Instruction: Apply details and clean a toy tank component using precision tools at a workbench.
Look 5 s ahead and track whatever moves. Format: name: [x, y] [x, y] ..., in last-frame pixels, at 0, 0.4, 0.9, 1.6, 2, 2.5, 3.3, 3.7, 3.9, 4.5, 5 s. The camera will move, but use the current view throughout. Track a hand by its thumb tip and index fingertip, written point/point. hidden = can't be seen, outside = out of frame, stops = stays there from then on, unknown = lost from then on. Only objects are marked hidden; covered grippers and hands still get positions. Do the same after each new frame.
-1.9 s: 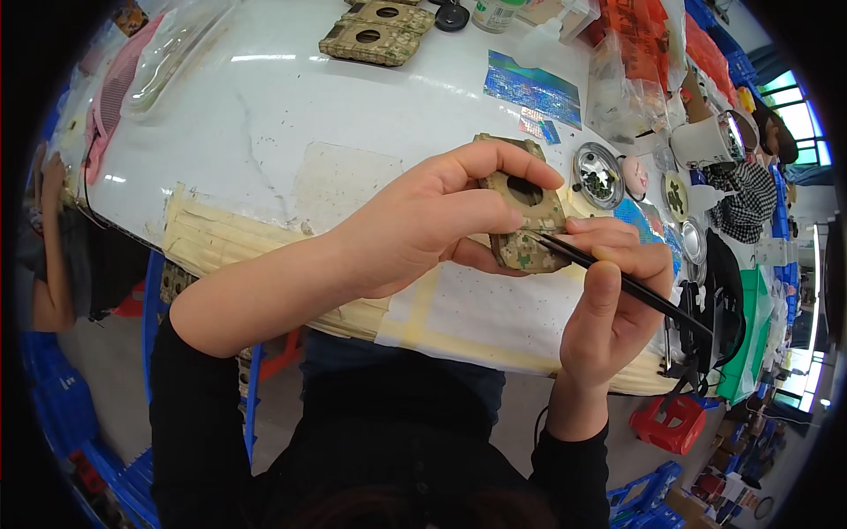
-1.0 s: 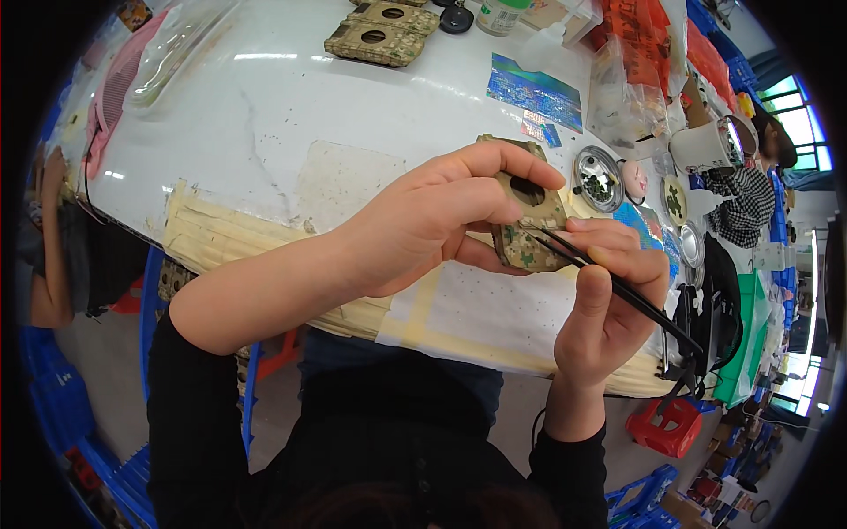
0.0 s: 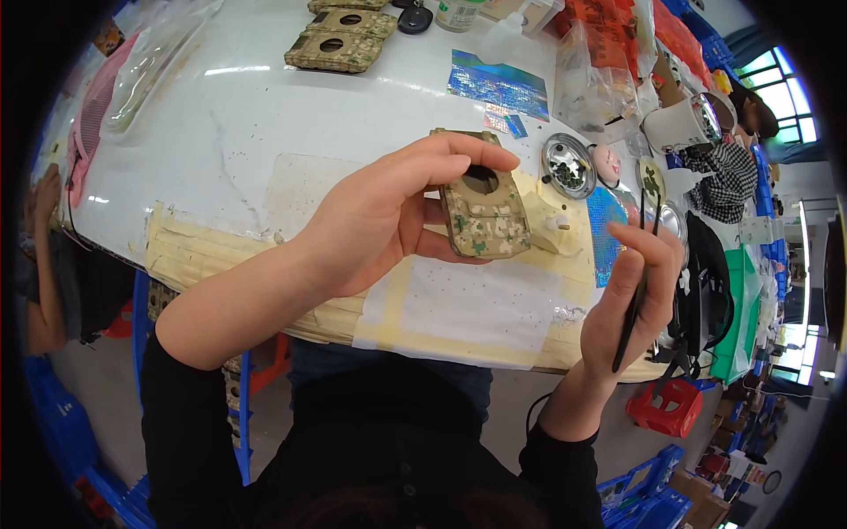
camouflage toy tank hull: [483, 198] [486, 194] [489, 198] [494, 217] [496, 217] [496, 217] [475, 179] [463, 177] [470, 178] stops
black tweezers: [638, 278] [595, 263] [592, 259] [601, 259] [598, 258] [617, 260] [614, 329] [610, 343] [603, 331] [589, 326] [588, 326]
thin glue applicator stick: [562, 214] [562, 214] [563, 216] [547, 224] [544, 224] [573, 226] stops
left hand: [459, 162]/[508, 161] [466, 153]/[502, 134] [470, 159]/[506, 139] [479, 170]/[516, 155] [480, 171]/[516, 157] [480, 171]/[518, 156] [449, 126]/[465, 105] [440, 129]/[468, 116] [445, 131]/[479, 127] [443, 130]/[478, 142] [445, 131]/[480, 144]
right hand: [619, 241]/[619, 229] [569, 232]/[583, 220] [568, 228]/[581, 219] [562, 223]/[557, 213] [557, 222]/[553, 215] [597, 224]/[583, 214] [607, 314]/[633, 259] [579, 331]/[588, 309] [575, 323]/[569, 306] [563, 317]/[557, 316] [561, 317]/[558, 318]

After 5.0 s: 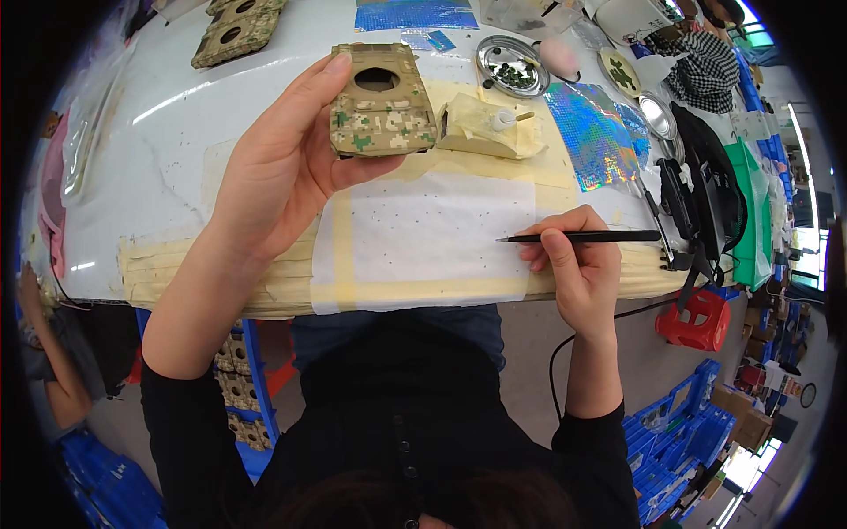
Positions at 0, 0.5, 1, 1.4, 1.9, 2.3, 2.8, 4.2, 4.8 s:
camouflage toy tank hull: [381, 101] [381, 100] [382, 100] [383, 100] [384, 100] [385, 107] [387, 116] [403, 136] hidden
black tweezers: [580, 237] [580, 237] [580, 236] [578, 236] [578, 236] [579, 236] [618, 204] [529, 56] [530, 61]

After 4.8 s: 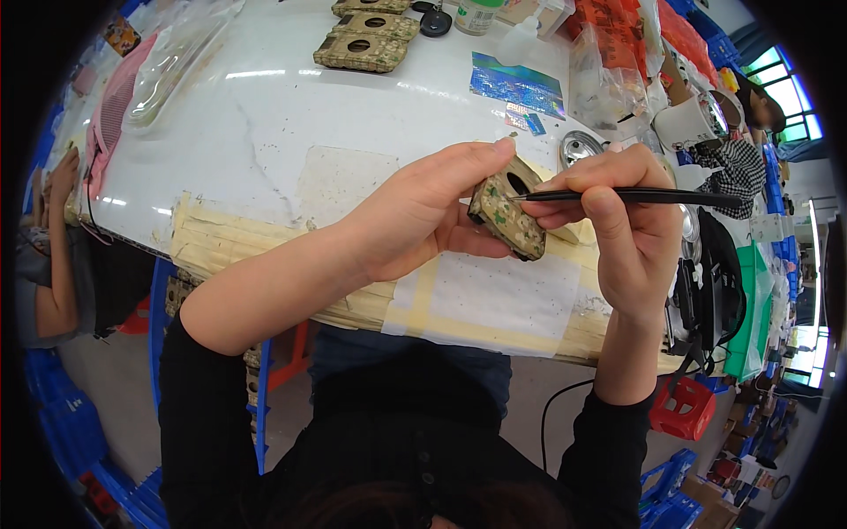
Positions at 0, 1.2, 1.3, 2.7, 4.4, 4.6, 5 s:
right hand: [590, 185]/[578, 186] [589, 190]/[576, 185] [589, 191]/[576, 186] [582, 205]/[575, 192] unknown

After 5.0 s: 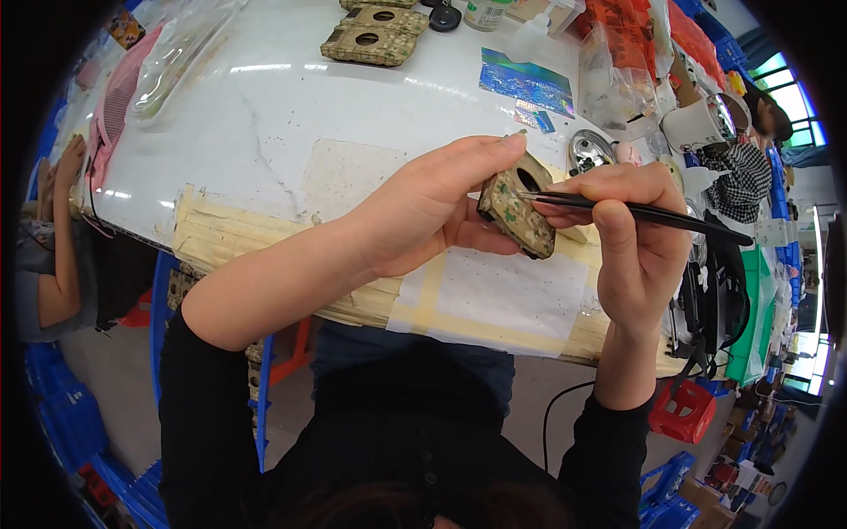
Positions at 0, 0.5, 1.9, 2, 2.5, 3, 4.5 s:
black tweezers: [637, 212] [635, 211] [636, 212] [635, 212] [638, 210] [698, 231] [631, 254]
left hand: [510, 136]/[537, 168] [509, 136]/[537, 169] [510, 137]/[537, 168] [510, 137]/[536, 168] [511, 136]/[538, 166] [510, 135]/[538, 160] [509, 144]/[528, 149]
right hand: [609, 201]/[592, 190] [604, 201]/[591, 191] [598, 205]/[588, 192] [597, 205]/[587, 192] [613, 203]/[593, 190] [684, 225]/[658, 189] [595, 205]/[596, 205]

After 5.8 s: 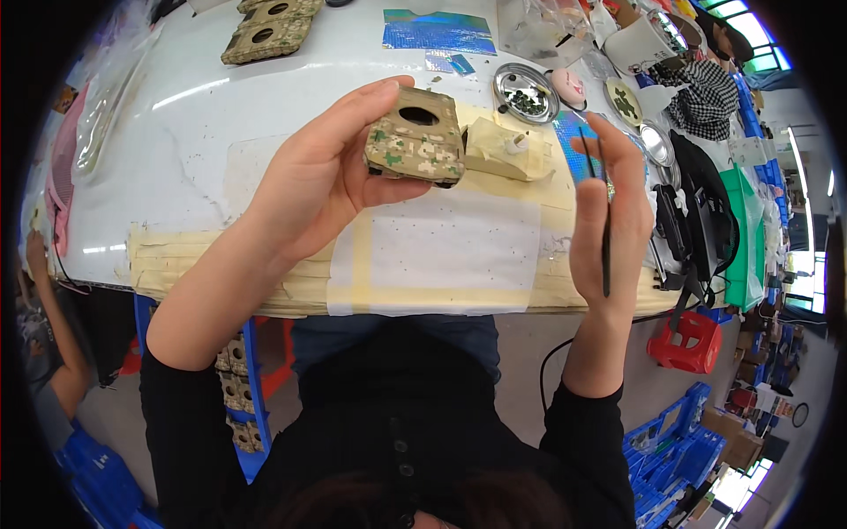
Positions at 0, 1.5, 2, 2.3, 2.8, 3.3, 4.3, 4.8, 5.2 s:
camouflage toy tank hull: [416, 135] [433, 141] [418, 142] [418, 141] [418, 142] [418, 141] [426, 152] stops
black tweezers: [602, 212] [592, 279] [588, 279] [587, 278] [586, 277] [588, 277] [578, 106] [556, 108] [556, 108]
left hand: [374, 88]/[416, 84] [395, 85]/[428, 85] [382, 92]/[423, 87] [378, 92]/[417, 85] [376, 94]/[419, 85] [376, 92]/[419, 84] [396, 84]/[432, 95] [403, 85]/[440, 100] [402, 86]/[440, 99]
right hand: [565, 172]/[594, 134] [570, 261]/[563, 263] [560, 262]/[555, 263] [558, 261]/[553, 262] [558, 261]/[553, 262] [566, 260]/[555, 262] [542, 94]/[515, 114] [517, 102]/[504, 121] [514, 100]/[502, 120]

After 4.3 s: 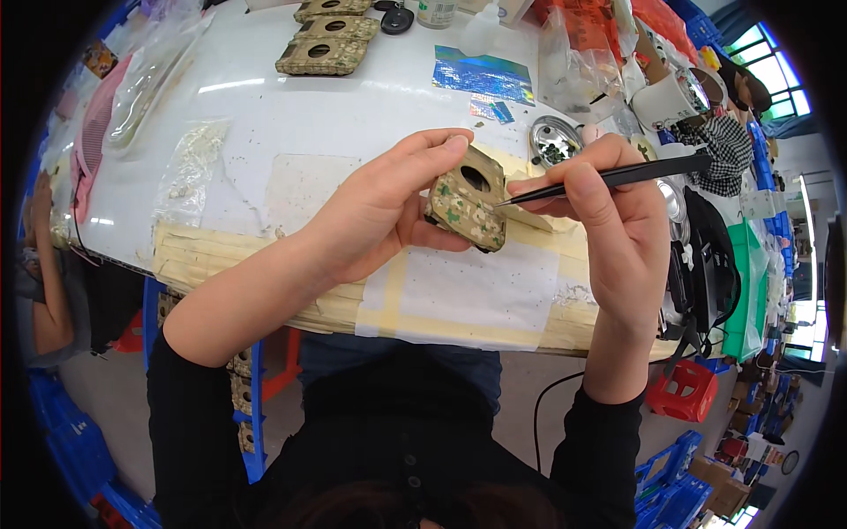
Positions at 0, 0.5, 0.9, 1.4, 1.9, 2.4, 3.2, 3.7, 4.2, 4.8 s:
black tweezers: [609, 179] [590, 177] [590, 177] [591, 179] [591, 180] [593, 183] [596, 198] stops
right hand: [581, 166]/[555, 178] [558, 168]/[544, 182] [556, 166]/[542, 180] [555, 171]/[543, 184] [553, 171]/[542, 181] [566, 170]/[543, 179] [560, 191]/[545, 191] [564, 190]/[549, 188] [559, 191]/[546, 190] [553, 196]/[545, 187]

